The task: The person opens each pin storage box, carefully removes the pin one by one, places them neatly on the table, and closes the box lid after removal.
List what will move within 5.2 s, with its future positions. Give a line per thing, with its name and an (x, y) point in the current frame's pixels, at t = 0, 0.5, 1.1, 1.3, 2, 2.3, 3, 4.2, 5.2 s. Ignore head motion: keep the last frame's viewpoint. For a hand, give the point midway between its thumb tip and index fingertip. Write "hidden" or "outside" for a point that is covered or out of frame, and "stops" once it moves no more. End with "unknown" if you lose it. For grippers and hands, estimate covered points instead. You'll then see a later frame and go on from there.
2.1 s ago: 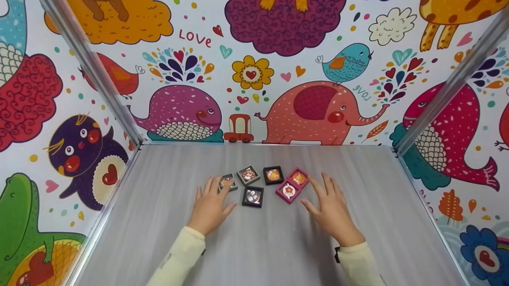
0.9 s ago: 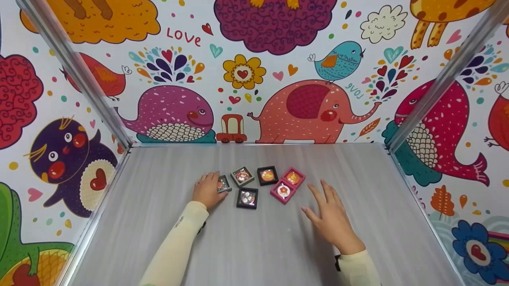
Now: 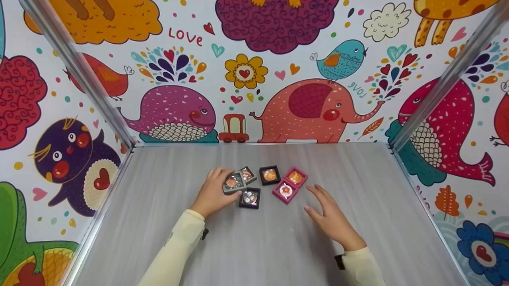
gray pin box: (233, 183) (245, 191) (267, 202) (272, 205) (277, 208) (281, 210) (283, 200) (282, 205) (280, 187)
green pin with orange flower: (232, 183) (244, 191) (267, 202) (272, 205) (276, 208) (281, 209) (282, 199) (281, 204) (279, 187)
left hand: (238, 185) (252, 193) (274, 206) (279, 209) (285, 213) (287, 213) (284, 202) (292, 210) (289, 191)
right hand: (305, 200) (304, 198) (287, 196) (285, 197) (287, 199) (290, 199) (294, 196) (288, 200) (284, 189)

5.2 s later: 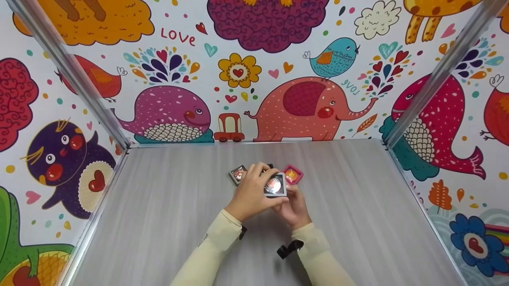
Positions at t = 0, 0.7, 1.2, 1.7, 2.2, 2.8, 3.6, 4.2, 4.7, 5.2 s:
gray pin box: (274, 185) (276, 184) (276, 186) (272, 181) (270, 177) (268, 177) (270, 179) (267, 179) (264, 181) (263, 182)
green pin with orange flower: (274, 185) (274, 184) (274, 186) (271, 180) (269, 177) (266, 177) (273, 180) (271, 181) stops
left hand: (284, 189) (285, 188) (286, 190) (282, 184) (280, 181) (274, 175) (265, 174) (260, 176) (259, 177) (259, 180)

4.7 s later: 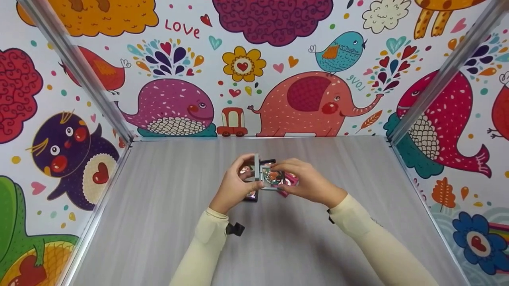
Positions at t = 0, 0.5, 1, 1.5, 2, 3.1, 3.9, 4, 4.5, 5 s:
gray pin box: (267, 176) (266, 177) (267, 176) (259, 173) (256, 174) (228, 190) (222, 192) (221, 192) (214, 197) (214, 197)
green pin with orange flower: (274, 177) (272, 179) (294, 172) (329, 177) (326, 195) (323, 201) stops
left hand: (262, 172) (262, 174) (256, 175) (249, 175) (244, 177) (214, 193) (210, 196) (209, 196) (210, 197) (204, 194)
right hand: (273, 184) (268, 186) (287, 181) (321, 185) (321, 200) (318, 203) (263, 191) (254, 194) (248, 195) (252, 194)

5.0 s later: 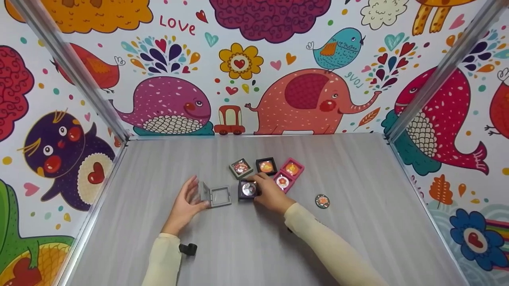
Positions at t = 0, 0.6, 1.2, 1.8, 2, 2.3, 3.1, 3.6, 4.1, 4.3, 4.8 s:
black pin box: (248, 189) (261, 188) (265, 187) (262, 186) (262, 186) (263, 187) (258, 178) (257, 183) (260, 187) (259, 188) (258, 193)
white and orange patterned pin: (249, 189) (261, 188) (265, 186) (261, 184) (261, 184) (263, 185) (257, 176) (256, 181) (260, 185) (258, 185) (258, 190)
left hand: (202, 193) (217, 181) (258, 188) (260, 186) (261, 187) (261, 187) (262, 176) (262, 178) (267, 182) (269, 185) (270, 191)
right hand: (250, 193) (263, 191) (268, 187) (274, 170) (278, 169) (270, 178) (268, 180) (271, 177) (264, 178) (263, 179) (263, 183)

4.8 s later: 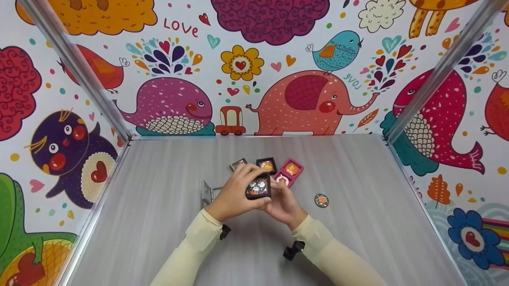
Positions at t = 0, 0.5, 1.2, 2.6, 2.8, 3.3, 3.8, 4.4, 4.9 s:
black pin box: (258, 187) (255, 186) (256, 187) (238, 217) (229, 221) (220, 226) stops
white and orange patterned pin: (258, 187) (255, 186) (260, 186) (279, 186) (291, 182) (323, 174) (338, 198) (336, 197) (340, 201)
left hand: (270, 189) (268, 186) (251, 180) (233, 208) (223, 217) (213, 223) stops
right hand: (263, 181) (262, 181) (265, 179) (270, 189) (282, 186) (314, 180) (336, 203) (331, 199) (289, 188)

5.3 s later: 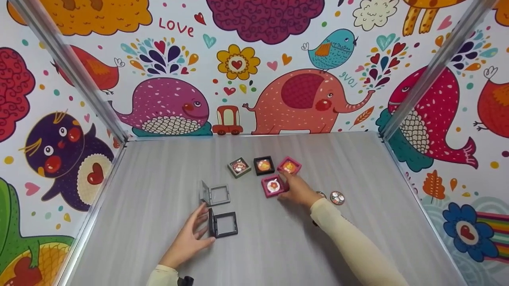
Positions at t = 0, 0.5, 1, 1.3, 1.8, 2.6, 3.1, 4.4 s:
pink box with flower pin: (274, 186) (271, 189) (278, 194) (273, 203) (267, 206) (262, 199) (264, 197) (261, 194)
left hand: (210, 224) (207, 224) (203, 202) (242, 204) (267, 210) (263, 203) (264, 201) (261, 198)
right hand: (278, 188) (275, 193) (282, 197) (277, 204) (272, 208) (276, 200) stops

